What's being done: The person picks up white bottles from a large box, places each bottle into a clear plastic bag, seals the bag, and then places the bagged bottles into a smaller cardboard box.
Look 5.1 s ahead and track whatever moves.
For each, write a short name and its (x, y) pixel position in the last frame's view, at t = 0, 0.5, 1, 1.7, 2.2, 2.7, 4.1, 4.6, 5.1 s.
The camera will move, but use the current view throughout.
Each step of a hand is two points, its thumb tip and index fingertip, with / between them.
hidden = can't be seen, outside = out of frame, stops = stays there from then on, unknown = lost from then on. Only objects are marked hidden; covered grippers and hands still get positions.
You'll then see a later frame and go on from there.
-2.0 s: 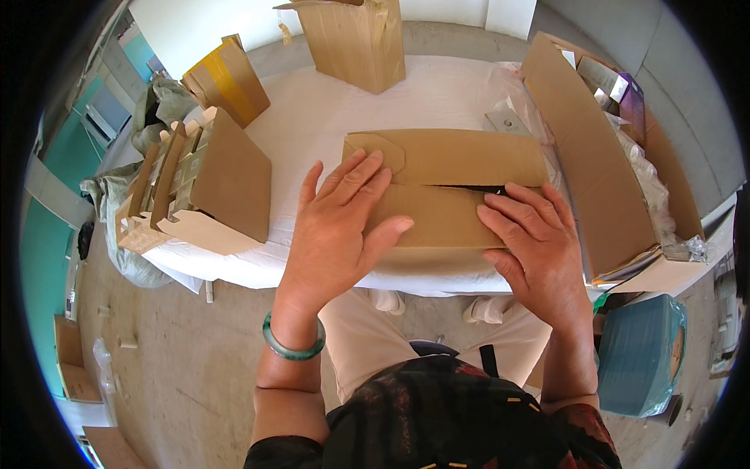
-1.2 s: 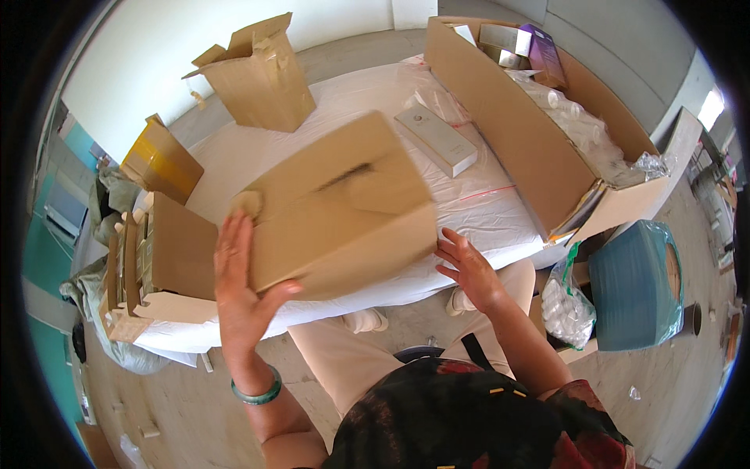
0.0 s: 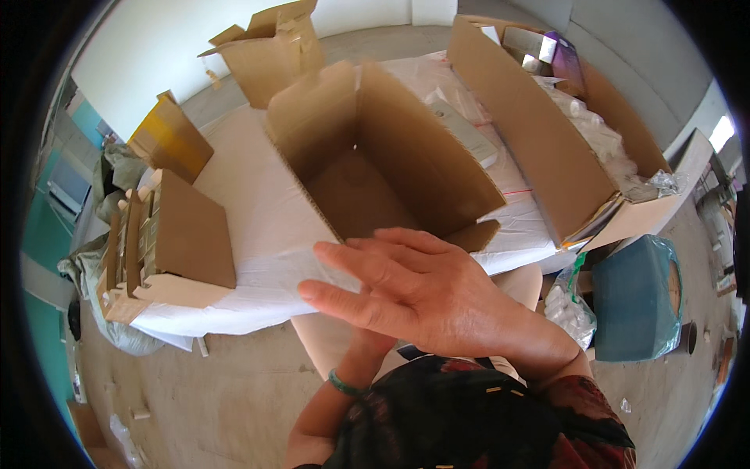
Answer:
small brown cardboard box: (381, 164) (401, 179) (375, 179) (395, 194) (395, 182) (381, 199) (365, 191) stops
left hand: (376, 269)/(406, 249) (325, 279)/(338, 271) (268, 263)/(276, 232) (242, 249)/(244, 195) (293, 189)/(285, 162) (264, 187)/(252, 166) (259, 191)/(263, 187) (245, 198)/(267, 197) (241, 205)/(266, 205)
right hand: (374, 310)/(316, 287) (458, 274)/(451, 202) (491, 237)/(488, 224) (498, 235)/(519, 173) (497, 222)/(507, 168) (596, 157)/(600, 114) (583, 143)/(587, 118) (584, 140)/(588, 132) (590, 131)/(593, 129)

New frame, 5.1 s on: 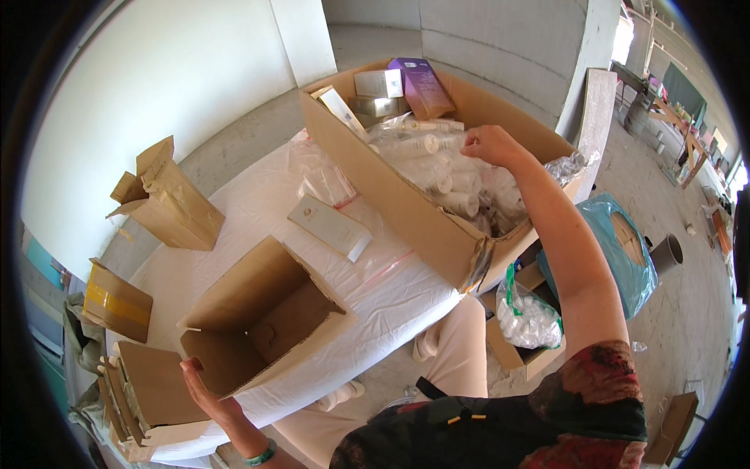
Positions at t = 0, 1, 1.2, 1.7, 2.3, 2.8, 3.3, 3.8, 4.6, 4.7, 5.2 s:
small brown cardboard box: (267, 319) (197, 311) (192, 323) stops
clear zip bag: (459, 152) (450, 148) (459, 136) (345, 156) (276, 341) (291, 265) (275, 245) (281, 210) (219, 263) (241, 246) (268, 247)
clear zip bag: hidden hidden hidden hidden hidden hidden (389, 142) (405, 108) (342, 201) (323, 218) (301, 246)
left hand: (179, 369)/(197, 360) (197, 373)/(189, 377) (182, 372)/(169, 364) (187, 394)/(160, 388) (289, 322)/(278, 306) (306, 279)/(282, 260) (279, 280)/(277, 266) (273, 257)/(261, 235) (263, 233)/(304, 195) (277, 244)/(287, 216) (280, 252)/(293, 241)
right hand: (461, 153)/(468, 146) (459, 125)/(458, 125) (481, 90)/(477, 91) (463, 76)/(448, 66) (315, 345)/(305, 340) (427, 137)/(411, 103) (411, 160)/(389, 133) (445, 76)/(434, 74) (328, 274)/(312, 264) (342, 298)/(322, 291) (444, 166)/(433, 140)

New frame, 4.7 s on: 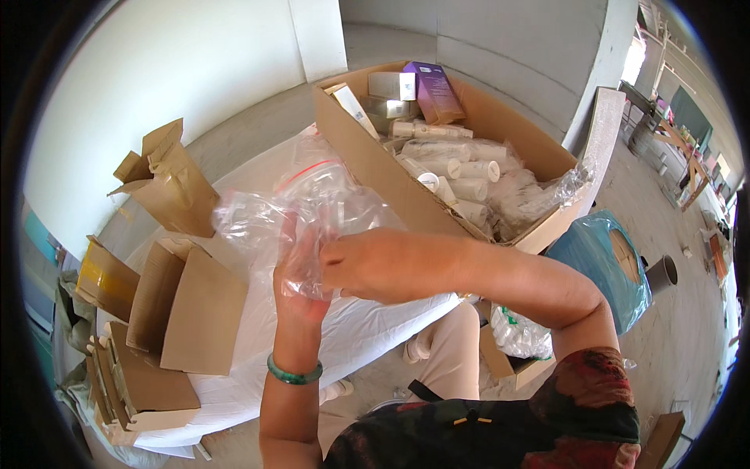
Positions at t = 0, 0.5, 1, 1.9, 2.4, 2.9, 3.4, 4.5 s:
clear zip bag: (258, 229) (279, 234) (280, 231) (285, 275) (285, 275) hidden hidden hidden
clear zip bag: (334, 211) (307, 238) (325, 225) (315, 257) hidden hidden hidden hidden
clear zip bag: hidden hidden (450, 156) (441, 159) (351, 174) (310, 265) stops
clear zip bag: hidden hidden hidden hidden hidden hidden (478, 202) (478, 172)
left hand: (288, 232)/(299, 206) (287, 241)/(301, 232) (297, 240)/(300, 228) (256, 285)/(234, 279) (312, 257)/(360, 228) (279, 272)/(247, 251) (298, 287)/(264, 261) (287, 313)/(260, 288)
right hand: (349, 291)/(329, 283) (455, 171)/(445, 145) (449, 139)/(442, 137) (452, 145)/(451, 141) (412, 240)/(407, 237) (479, 197)/(467, 163) (492, 205)/(489, 194) (496, 142)/(494, 143)

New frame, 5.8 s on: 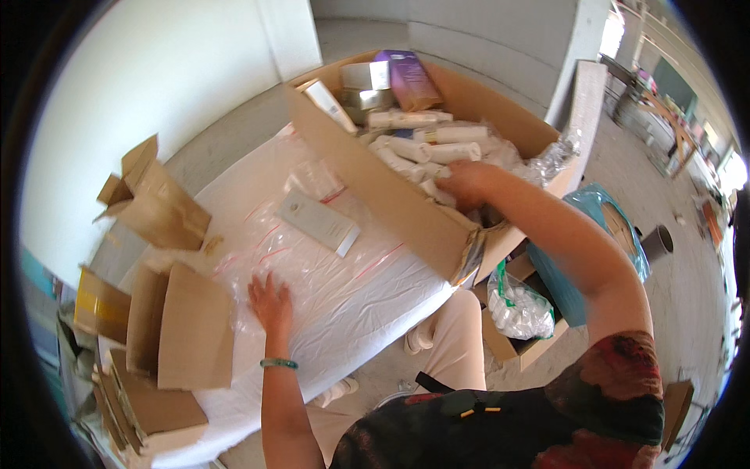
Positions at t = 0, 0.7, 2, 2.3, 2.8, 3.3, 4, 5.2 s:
bunch of clear zip bags: hidden (475, 139) (452, 142) (438, 127) (457, 49) (298, 207) (292, 236) (293, 156)
left hand: (287, 288)/(271, 274) (281, 290)/(267, 277) (280, 291)/(267, 280) (280, 291)/(267, 280) (281, 291)/(269, 279) (287, 290)/(275, 279) (274, 287)/(266, 273) (265, 288)/(264, 277)
right hand: (464, 216)/(443, 189) (448, 200)/(454, 182) (492, 135)/(489, 129) (476, 139)/(477, 138) (495, 43)/(481, 35) (322, 169)/(322, 166) (315, 222)/(302, 211) (309, 147)/(335, 139)

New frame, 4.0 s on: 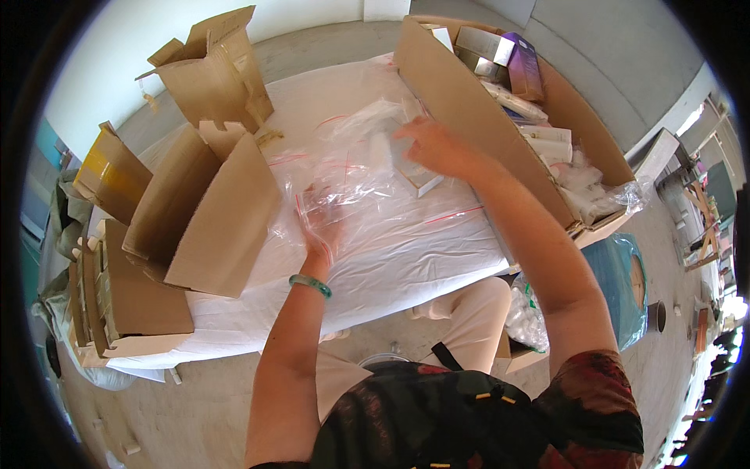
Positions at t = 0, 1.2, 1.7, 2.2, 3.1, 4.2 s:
bunch of clear zip bags: (357, 158) (400, 80) (375, 115) stops
clear zip bag: hidden hidden (582, 137) (573, 174) hidden hidden
clear zip bag: hidden hidden hidden hidden (342, 276) (278, 316)
left hand: (317, 203)/(315, 185) (309, 200)/(310, 189) (328, 207)/(321, 194) (309, 195)/(305, 179) (314, 278)/(318, 271) (237, 323)/(257, 321)
right hand: (410, 150)/(398, 134) (458, 77)/(473, 83) (599, 141)/(603, 132) (586, 188)/(588, 183) (402, 315)/(394, 294) (392, 188)/(401, 158)

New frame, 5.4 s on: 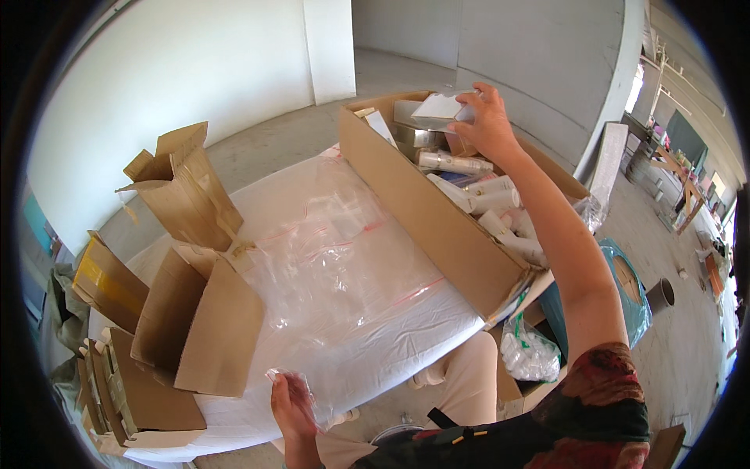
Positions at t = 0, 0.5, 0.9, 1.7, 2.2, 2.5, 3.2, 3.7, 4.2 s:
silver product carton: (445, 109) (416, 134) (415, 141) stops
white bottle with gold band: hidden hidden hidden hidden (496, 200) (496, 200) (496, 200) (539, 209) (385, 345)
clear zip bag: (307, 375) (314, 367) (334, 357) (364, 373) (347, 371) (344, 374) (342, 387) (330, 396) (354, 389)
left hand: (273, 377)/(290, 379) (280, 363)/(299, 362) (315, 355)/(322, 340) (345, 375)/(349, 375) (330, 381)/(324, 364) (320, 391)/(322, 388) (326, 386)/(325, 382) (317, 390)/(317, 391) (334, 382)/(331, 369)
right hand: (453, 127)/(459, 97) (424, 135)/(414, 110) (393, 293)/(379, 278) (379, 359)/(376, 356) (376, 368)/(370, 362) (375, 364)/(370, 358) (529, 235)/(528, 220) (563, 233)/(564, 208) (425, 391)/(389, 361)

